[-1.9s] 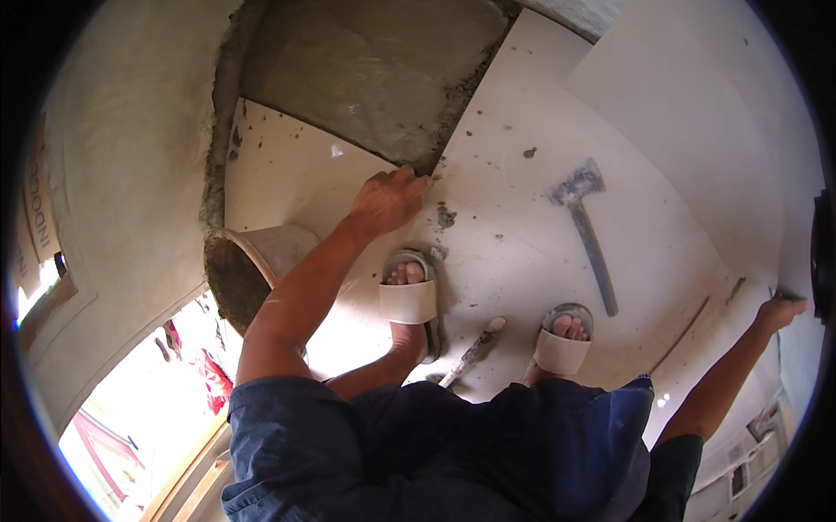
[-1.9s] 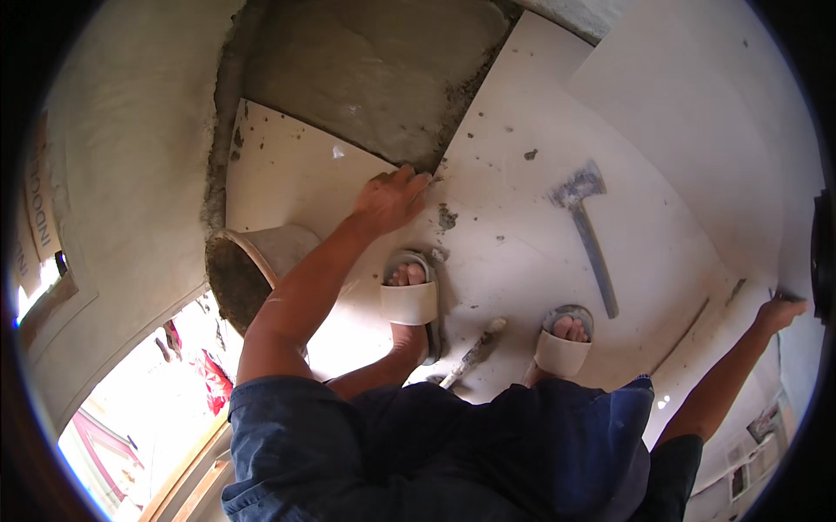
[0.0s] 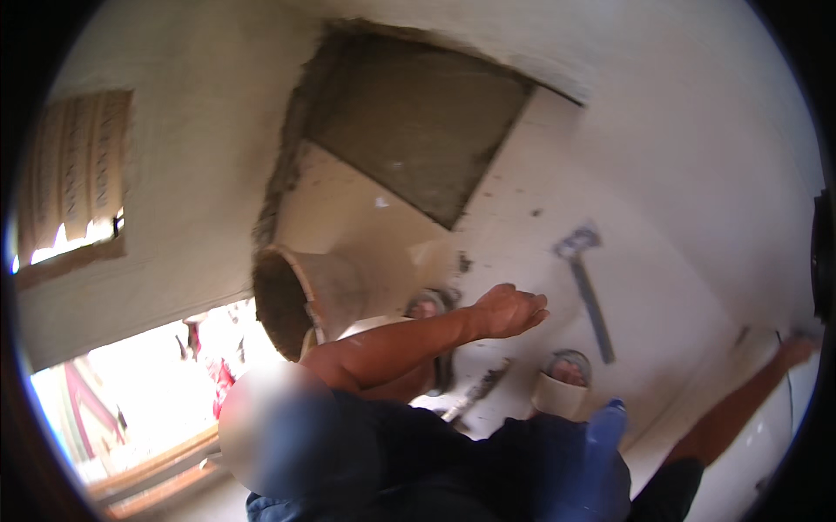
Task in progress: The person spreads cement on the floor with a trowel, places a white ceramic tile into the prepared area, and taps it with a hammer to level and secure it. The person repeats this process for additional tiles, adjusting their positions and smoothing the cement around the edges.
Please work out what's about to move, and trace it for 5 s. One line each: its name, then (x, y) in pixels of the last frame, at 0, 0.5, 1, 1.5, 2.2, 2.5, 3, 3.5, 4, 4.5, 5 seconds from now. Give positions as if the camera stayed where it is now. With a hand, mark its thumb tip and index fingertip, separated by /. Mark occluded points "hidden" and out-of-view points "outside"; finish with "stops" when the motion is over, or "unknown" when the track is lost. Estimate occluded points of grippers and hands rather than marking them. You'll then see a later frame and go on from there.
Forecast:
large white ceramic tile: hidden (714, 194) (667, 179) outside (427, 152) (419, 147) (417, 128) stops
left hand: (539, 321)/(533, 310) (653, 287)/(645, 293) (647, 239)/(669, 256) (346, 98)/(412, 97) (383, 212)/(395, 215) (377, 197)/(391, 207) (376, 174)/(391, 186) stops

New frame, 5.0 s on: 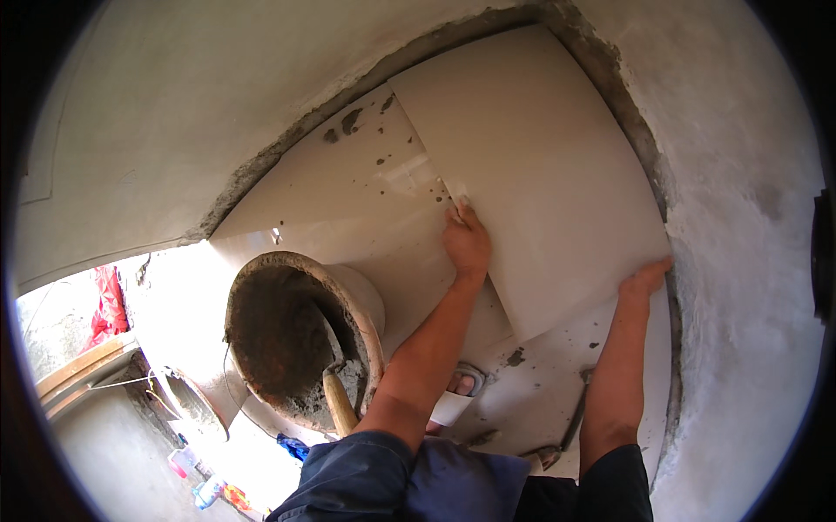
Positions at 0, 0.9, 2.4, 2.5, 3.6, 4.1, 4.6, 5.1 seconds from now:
large white ceramic tile: (529, 176) (532, 172) (695, 472) (693, 476) (531, 473) (522, 461) (535, 471) (579, 494)
left hand: (464, 202)/(466, 213) (456, 203)/(456, 209) (614, 352)/(625, 334) (609, 371)/(621, 363) (570, 461)/(556, 451) (570, 457)/(558, 444) (568, 453)/(557, 441) (578, 471)/(570, 456)

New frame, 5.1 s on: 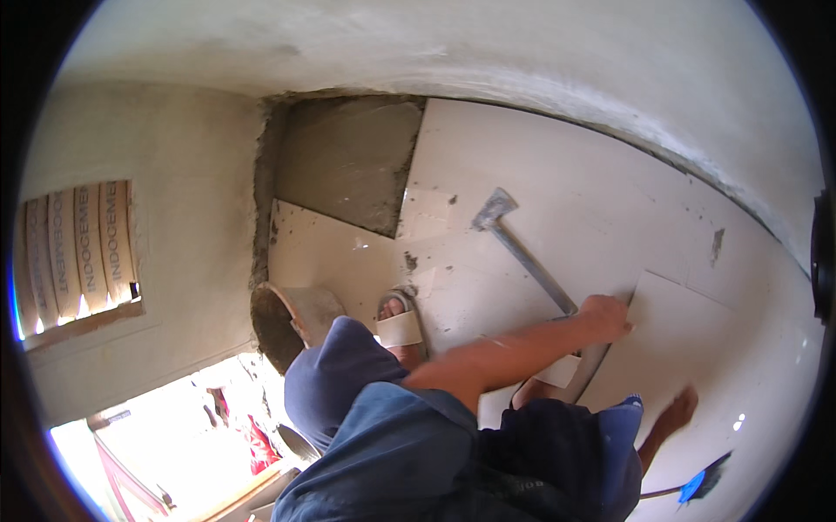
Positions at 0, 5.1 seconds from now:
hatchet-style metal hammer: (520, 252) (277, 161)
left hand: (629, 330)/(612, 319) (434, 349)/(426, 339)
right hand: (685, 392)/(689, 387) (295, 152)/(319, 133)

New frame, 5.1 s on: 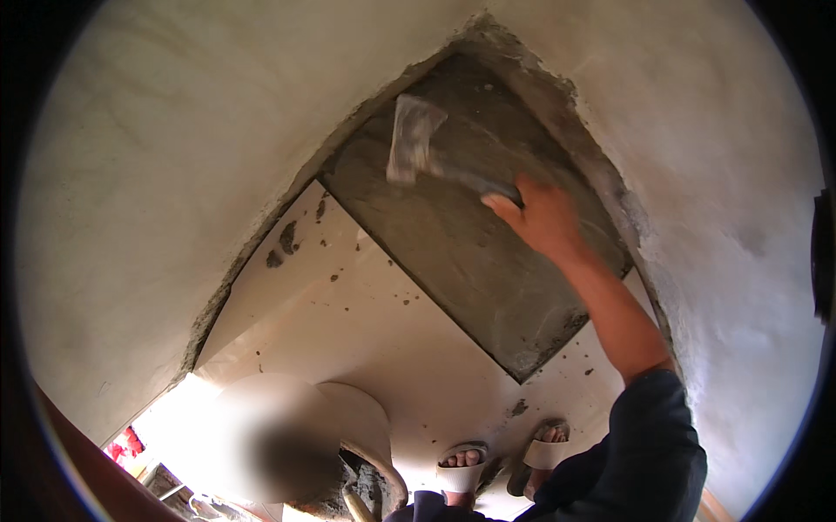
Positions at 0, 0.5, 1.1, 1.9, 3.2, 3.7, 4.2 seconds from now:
hatchet-style metal hammer: (455, 170) (484, 86) (460, 148) (473, 138) (476, 102) (485, 104) (474, 119)
right hand: (484, 178)/(510, 164) (492, 126)/(523, 143) (495, 143)/(524, 141) (497, 146)/(526, 143) (499, 136)/(531, 144) (504, 132)/(535, 141) (490, 135)/(524, 144)

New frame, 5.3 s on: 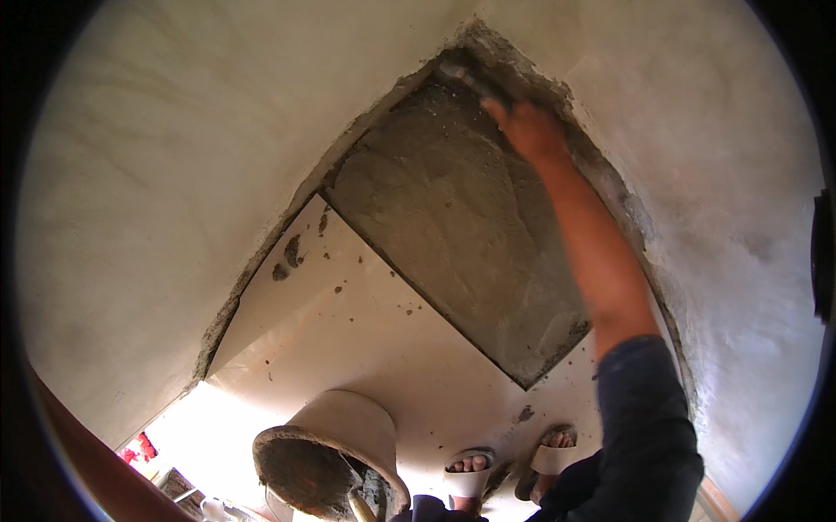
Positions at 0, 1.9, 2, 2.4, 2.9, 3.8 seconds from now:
hatchet-style metal hammer: (475, 85) (514, 415) (504, 415) (483, 418) (487, 424) (487, 424)
wooden-handled trowel: (354, 495) (354, 495) (354, 495) (354, 495) outside (474, 418)
right hand: (479, 118)/(516, 120) (521, 424)/(535, 413) (510, 426)/(521, 415) (500, 428)/(504, 414) outside/(452, 507) (525, 459)/(525, 417)

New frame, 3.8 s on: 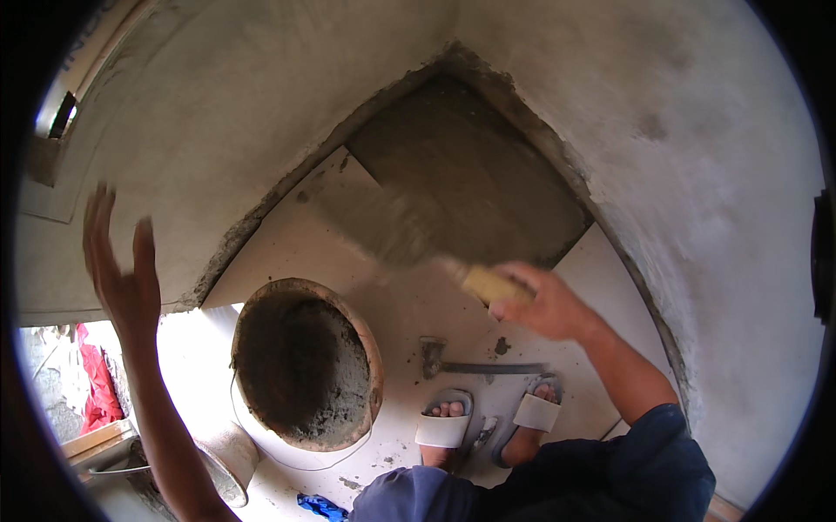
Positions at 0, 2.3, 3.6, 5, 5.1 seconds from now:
large white ceramic tile: hidden hidden (608, 480) (574, 472) (593, 469)
wooden-handled trowel: (444, 261) (490, 244) hidden hidden (368, 363)
left hand: (138, 221)/(109, 187) (178, 149)/(124, 117) (589, 321)/(584, 315) (589, 439)/(576, 435) (594, 443)/(579, 438)
right hand: (492, 304)/(489, 273) (504, 270)/(497, 238) (641, 504)/(638, 503) outside outside

